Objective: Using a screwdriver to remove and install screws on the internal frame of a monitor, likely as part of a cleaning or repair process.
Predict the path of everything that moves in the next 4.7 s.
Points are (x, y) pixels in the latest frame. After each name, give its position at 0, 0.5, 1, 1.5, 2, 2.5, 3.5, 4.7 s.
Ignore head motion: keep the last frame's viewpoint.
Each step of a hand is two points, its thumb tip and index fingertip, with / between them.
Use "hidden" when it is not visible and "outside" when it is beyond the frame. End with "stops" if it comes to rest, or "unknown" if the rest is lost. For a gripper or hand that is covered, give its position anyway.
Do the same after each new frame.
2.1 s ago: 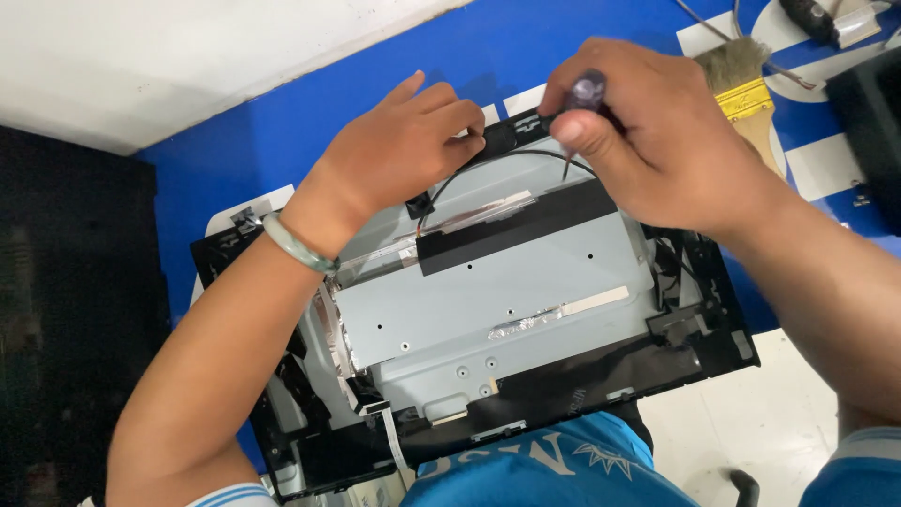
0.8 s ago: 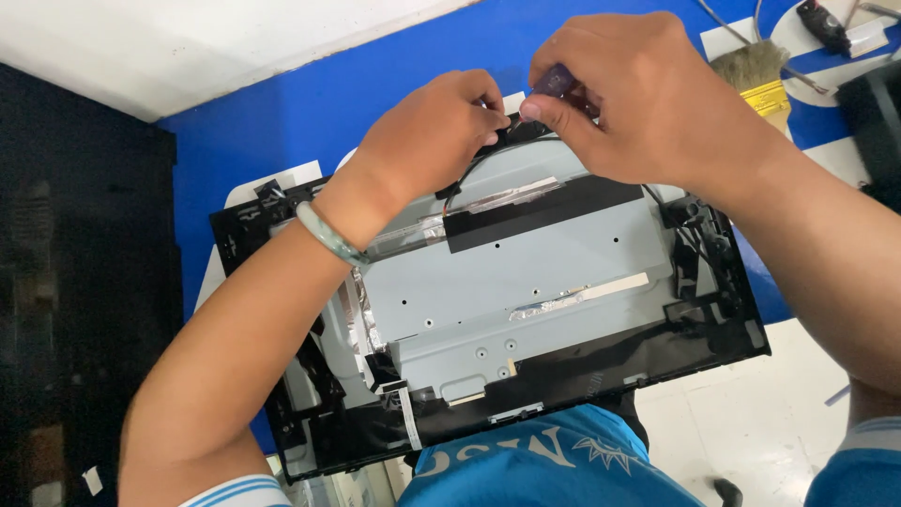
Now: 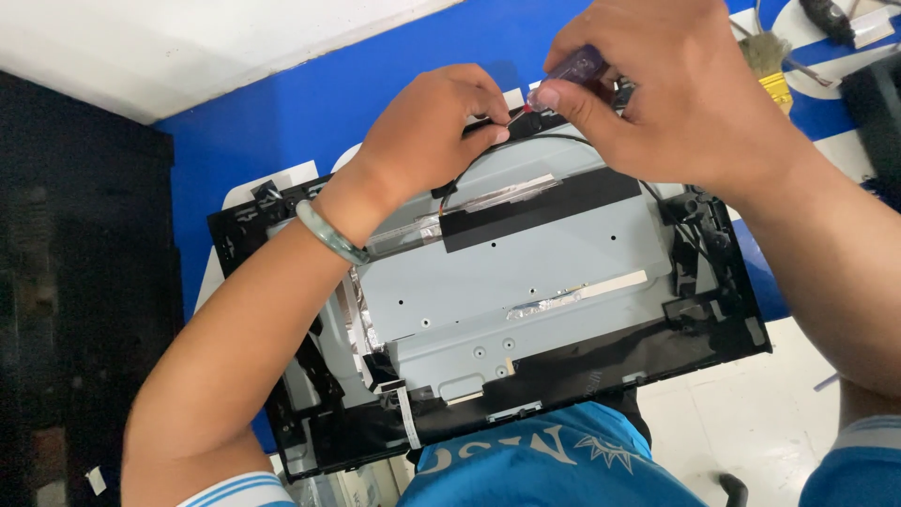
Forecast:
screwdriver with translucent purple handle: (563, 77) (573, 89) (557, 100) (573, 89) (577, 91) (573, 94) (539, 73) (530, 73)
left hand: (505, 130)/(506, 131) (499, 137)/(499, 138) (487, 118)/(499, 127) (497, 131)/(507, 128) (503, 136)/(511, 132) (495, 142)/(504, 128) (432, 122)/(448, 139) (431, 122)/(449, 139)
right hand: (538, 91)/(562, 76) (557, 96)/(568, 81) (539, 113)/(552, 97) (553, 99)/(570, 79) (558, 103)/(573, 79) (547, 108)/(567, 90) (524, 86)/(541, 74) (509, 99)/(529, 82)

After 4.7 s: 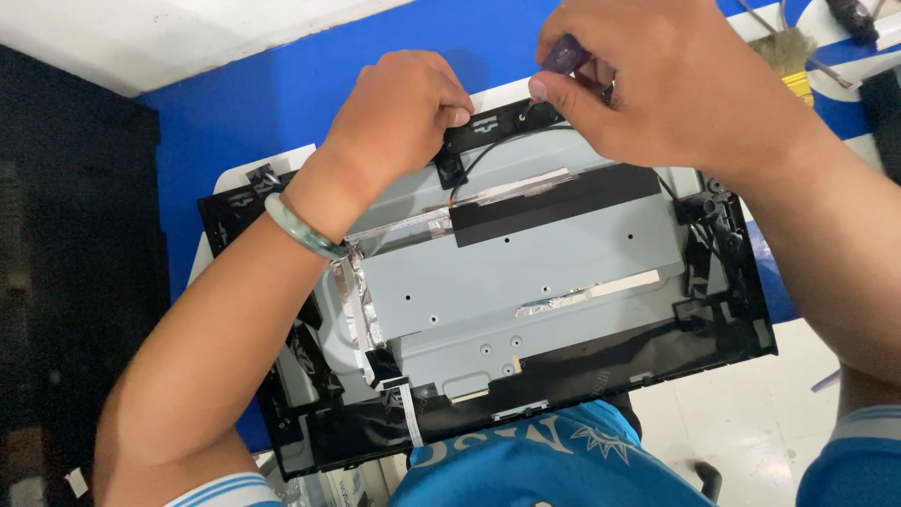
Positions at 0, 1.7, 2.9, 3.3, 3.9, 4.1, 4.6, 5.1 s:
screwdriver with translucent purple handle: (560, 62) (558, 61) (547, 75) (550, 54) (529, 88) (503, 103) (533, 66) (669, 43)
left hand: (442, 109)/(461, 128) (556, 97)/(544, 82) (548, 107)/(551, 10) (560, 77)/(524, 78) (528, 97)/(538, 80) (511, 91)/(509, 101) (515, 90)/(547, 83) (566, 108)/(597, 59)
right hand: (536, 88)/(558, 71) (516, 66)/(587, 45) (616, 33)/(624, 78) unknown

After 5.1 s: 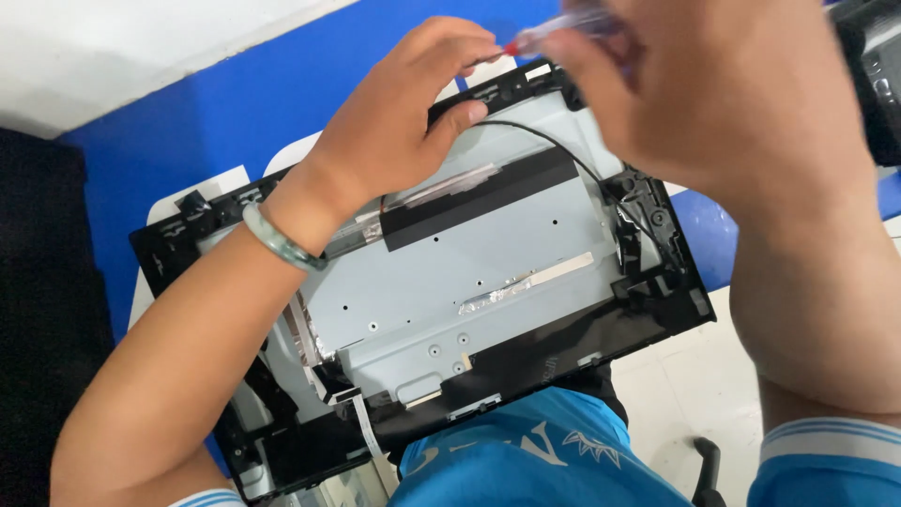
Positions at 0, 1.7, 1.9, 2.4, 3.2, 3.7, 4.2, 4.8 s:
screwdriver with translucent purple handle: (552, 32) (896, 196) (884, 187) (852, 164) (758, 165) (794, 191) (697, 217) (787, 226)
left hand: (475, 105)/(493, 54) (502, 108)/(518, 79) (502, 106)/(517, 76) (471, 105)/(486, 72) (438, 125)/(442, 100) (582, 101)/(581, 57) (576, 125)/(588, 97) (575, 118)/(597, 84)
right hand: (545, 27)/(628, 60) outside outside (848, 158)/(837, 141) (813, 148)/(806, 189) (775, 160)/(790, 147) (682, 181)/(679, 180) (758, 161)/(760, 171)

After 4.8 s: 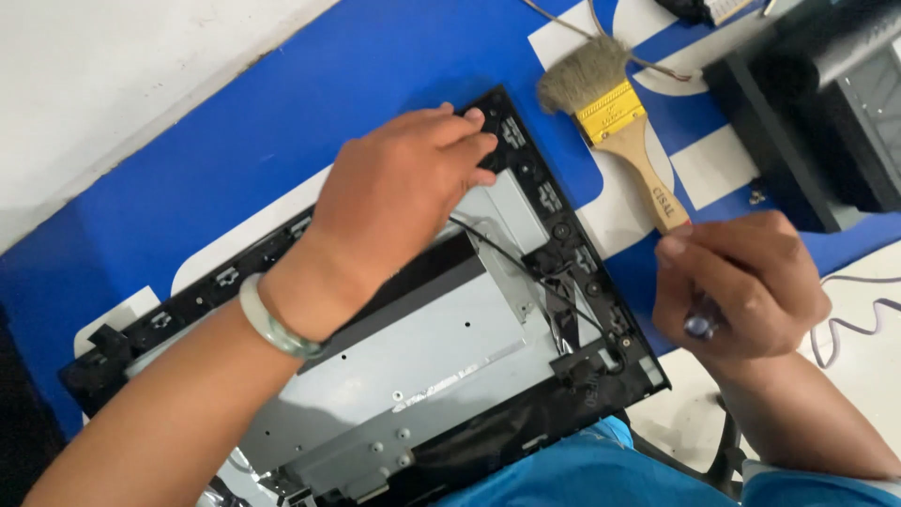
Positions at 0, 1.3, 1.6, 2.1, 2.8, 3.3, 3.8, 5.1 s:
screwdriver with translucent purple handle: (701, 320) (448, 351) (301, 409) outside (700, 278) (497, 87) (502, 93) (508, 102)
left hand: (474, 183)/(489, 145) (121, 495)/(99, 438) (124, 490)/(89, 443) (113, 478)/(62, 447) (216, 473)/(190, 397) (394, 181)/(421, 177) (439, 128)/(445, 130) (450, 120)/(469, 118)
right hand: (669, 235)/(669, 252) (436, 311)/(386, 315) (323, 355)/(252, 390) (286, 487)/(248, 482) (640, 232)/(635, 234) (509, 91)/(486, 104) (491, 102)/(482, 114) (506, 89)/(486, 106)

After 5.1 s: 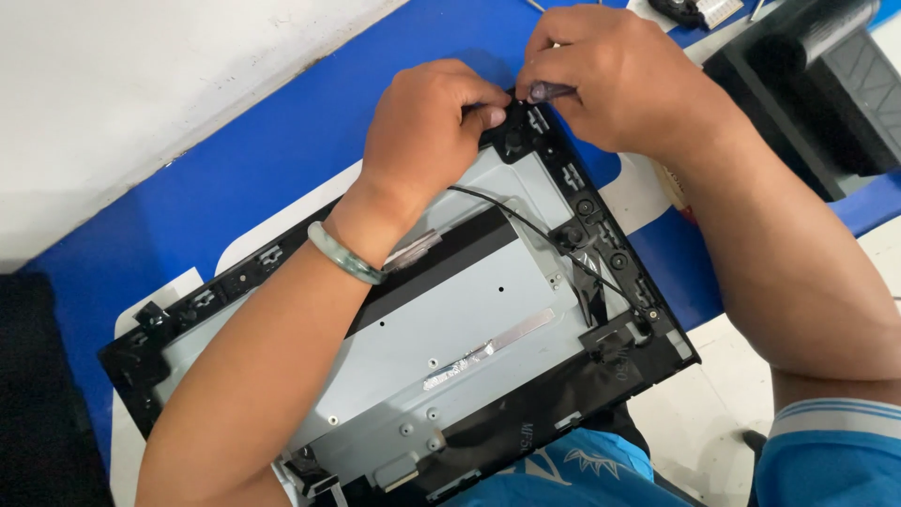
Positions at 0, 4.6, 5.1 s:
screwdriver with translucent purple handle: (549, 92) (530, 61) (528, 56)
left hand: (494, 111)/(512, 109) (544, 84)/(527, 75) (545, 73)/(539, 80)

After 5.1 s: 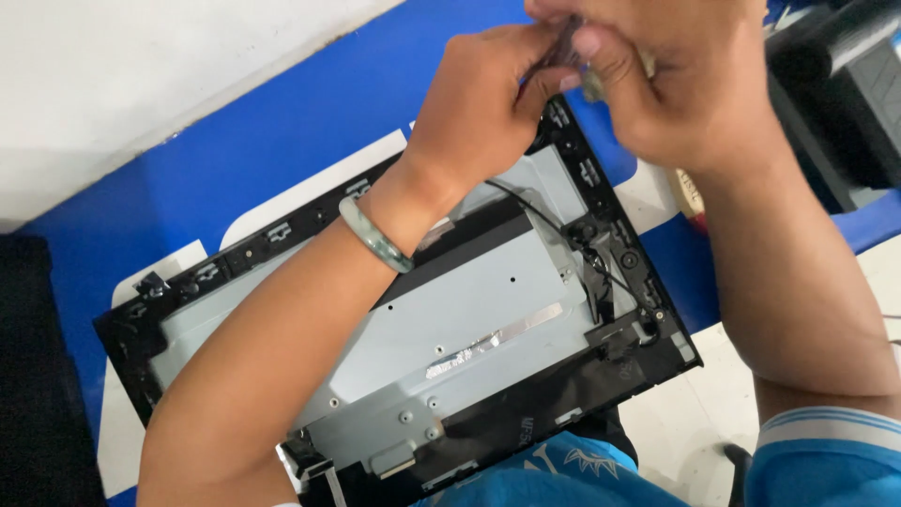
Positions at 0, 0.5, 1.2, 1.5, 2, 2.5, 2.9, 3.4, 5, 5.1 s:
screwdriver with translucent purple handle: (563, 46) (569, 32) (568, 37) (544, 66) (582, 22) (566, 50) (583, 29) (577, 41) hidden (890, 114)
left hand: (577, 66)/(568, 73) (564, 63)/(562, 54) (565, 64)/(574, 53) (532, 82)/(543, 88) (569, 65)/(579, 51) (560, 82)/(587, 30) (576, 65)/(587, 44) (569, 74)/(597, 18) (574, 115)/(592, 92) (590, 144)/(606, 125)
right hand: (599, 38)/(546, 3) (529, 59)/outside (527, 43)/(556, 17) (568, 16)/(536, 30) (552, 24)/(577, 8) (594, 5)/(572, 38) (549, 16)/(599, 28) outside/(594, 36) unknown

